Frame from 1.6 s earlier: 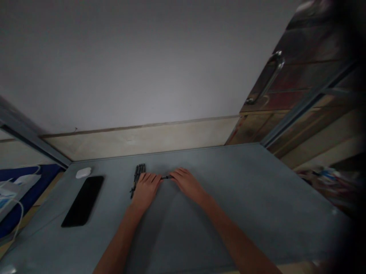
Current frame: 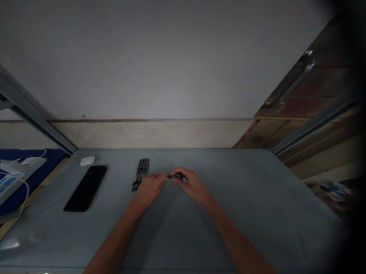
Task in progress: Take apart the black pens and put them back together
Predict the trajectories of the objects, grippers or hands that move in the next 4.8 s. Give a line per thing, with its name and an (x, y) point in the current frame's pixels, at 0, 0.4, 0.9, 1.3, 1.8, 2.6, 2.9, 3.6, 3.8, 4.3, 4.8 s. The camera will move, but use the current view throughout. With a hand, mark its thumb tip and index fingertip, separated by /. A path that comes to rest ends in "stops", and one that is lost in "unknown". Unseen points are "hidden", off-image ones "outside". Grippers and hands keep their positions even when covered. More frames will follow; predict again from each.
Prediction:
black pen tip and grip section: (176, 176) (179, 178) (177, 176) (176, 177) (181, 174) (184, 168) (183, 168) (188, 166) (187, 167) (200, 168) (200, 168)
left hand: (167, 179)/(167, 179) (170, 183)/(168, 184) (169, 181)/(169, 181) (169, 181)/(166, 180) (169, 179)/(164, 184) (168, 178)/(163, 186) (169, 179)/(164, 186) (168, 179)/(165, 185) (166, 180)/(165, 184) (171, 182)/(172, 180) (158, 169)/(157, 181)
right hand: (173, 179)/(171, 175) (174, 176)/(171, 172) (174, 175)/(169, 172) (173, 179)/(167, 175) (180, 171)/(175, 167) (185, 170)/(184, 167) (185, 171)/(181, 171) (187, 165)/(184, 165) (188, 164)/(185, 165) (176, 171)/(182, 183) (179, 169)/(181, 177)

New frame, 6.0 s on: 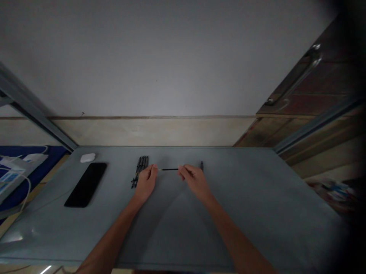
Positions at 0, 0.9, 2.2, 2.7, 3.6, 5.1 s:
left hand: (156, 166)/(155, 176) (156, 166)/(155, 177) (155, 165)/(152, 176) (155, 164)/(151, 176) (156, 166)/(154, 177) (165, 172)/(165, 177)
right hand: (179, 166)/(179, 176) (177, 168)/(177, 173) (177, 169)/(175, 171) (177, 169)/(176, 170) (179, 167)/(180, 178) (196, 165)/(202, 163)

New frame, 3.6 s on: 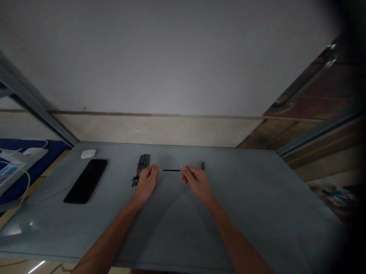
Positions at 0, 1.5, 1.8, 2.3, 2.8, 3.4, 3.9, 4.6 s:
black pen body with ink refill: (169, 170) (165, 170) (166, 170) (167, 172) (168, 173) (169, 174) (171, 181) (171, 180)
black pen tip and grip section: (203, 166) (202, 165) (182, 169) (186, 163) (181, 167) (177, 174) hidden hidden
left hand: (158, 165)/(155, 176) (166, 171)/(167, 177) (167, 172)/(167, 177) (168, 173)/(167, 178) (169, 174)/(168, 178) (171, 182)/(170, 175) (175, 182)/(173, 179) (175, 182)/(174, 179)
right hand: (182, 167)/(182, 178) (198, 165)/(204, 163) (185, 170)/(184, 170) (189, 161)/(186, 160) (186, 162)/(183, 163) (172, 174)/(172, 178) (174, 172)/(179, 186) (174, 173)/(180, 185)

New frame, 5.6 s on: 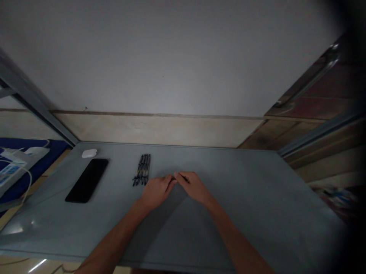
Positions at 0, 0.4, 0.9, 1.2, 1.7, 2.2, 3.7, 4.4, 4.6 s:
black pen body with ink refill: (173, 179) (170, 180) (174, 178) (173, 176) (161, 178) (179, 172) (200, 169) stops
black smartphone: (88, 180) (88, 180) (88, 180) (88, 180) (88, 180) (88, 180) (91, 177) (108, 166) (108, 164)
left hand: (176, 182)/(172, 183) (174, 181)/(171, 181) (175, 183)/(172, 179) (173, 178)/(172, 183) (155, 161)/(158, 162) (177, 179)/(177, 173) (102, 173)/(85, 164) (116, 165)/(100, 152) (118, 162)/(101, 151)
right hand: (175, 174)/(181, 186) (174, 177)/(179, 185) (174, 174)/(178, 186) (175, 174)/(177, 185) (164, 184)/(164, 177) (198, 158)/(191, 160) (216, 156)/(210, 165) stops

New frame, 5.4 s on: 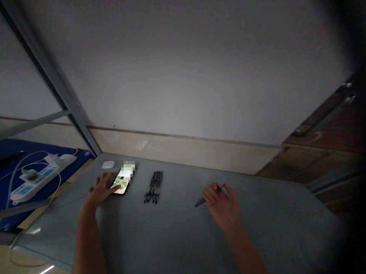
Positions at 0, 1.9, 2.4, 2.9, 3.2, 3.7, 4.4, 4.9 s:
left hand: (119, 184)/(113, 174) (119, 182)/(112, 172) (121, 182)/(112, 171) (126, 187)/(115, 168) (120, 188)/(117, 165) (120, 185)/(123, 162) (122, 186)/(121, 164) (127, 184)/(116, 169)
right hand: (223, 183)/(218, 189) (222, 184)/(221, 192) (223, 183)/(220, 191) (225, 183)/(221, 190) (227, 182)/(222, 190) (230, 183)/(224, 191) (233, 181)/(225, 189) (215, 179)/(210, 187)

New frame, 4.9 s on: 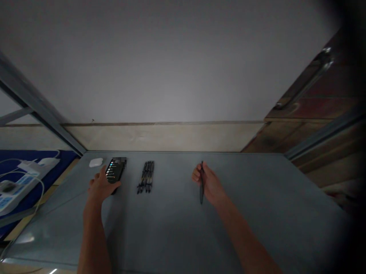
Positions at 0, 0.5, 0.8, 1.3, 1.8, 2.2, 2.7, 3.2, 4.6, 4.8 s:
black pen body with ink refill: (202, 183) (182, 173) (175, 176) (166, 181) hidden hidden hidden hidden hidden hidden
bunch of black pens: (146, 177) (146, 177) (148, 172) (151, 171) (162, 175) (167, 175) (186, 191) (182, 185) (180, 180) (178, 180)
left hand: (119, 179)/(105, 166) (120, 164)/(115, 160) (155, 171)/(151, 163) (156, 176)/(156, 165) (165, 180)/(165, 170) (169, 184)/(168, 169) (184, 203)/(189, 187) (182, 196)/(187, 181) (180, 188)/(185, 175) (180, 188)/(184, 174)
right hand: (204, 161)/(200, 169) (191, 169)/(190, 173) (177, 181)/(181, 182) (168, 193)/(166, 191) (163, 206)/(156, 197) (173, 186)/(172, 191) (190, 170)/(188, 170) (195, 166)/(187, 169) (202, 166)/(186, 163) (201, 166)/(185, 162)

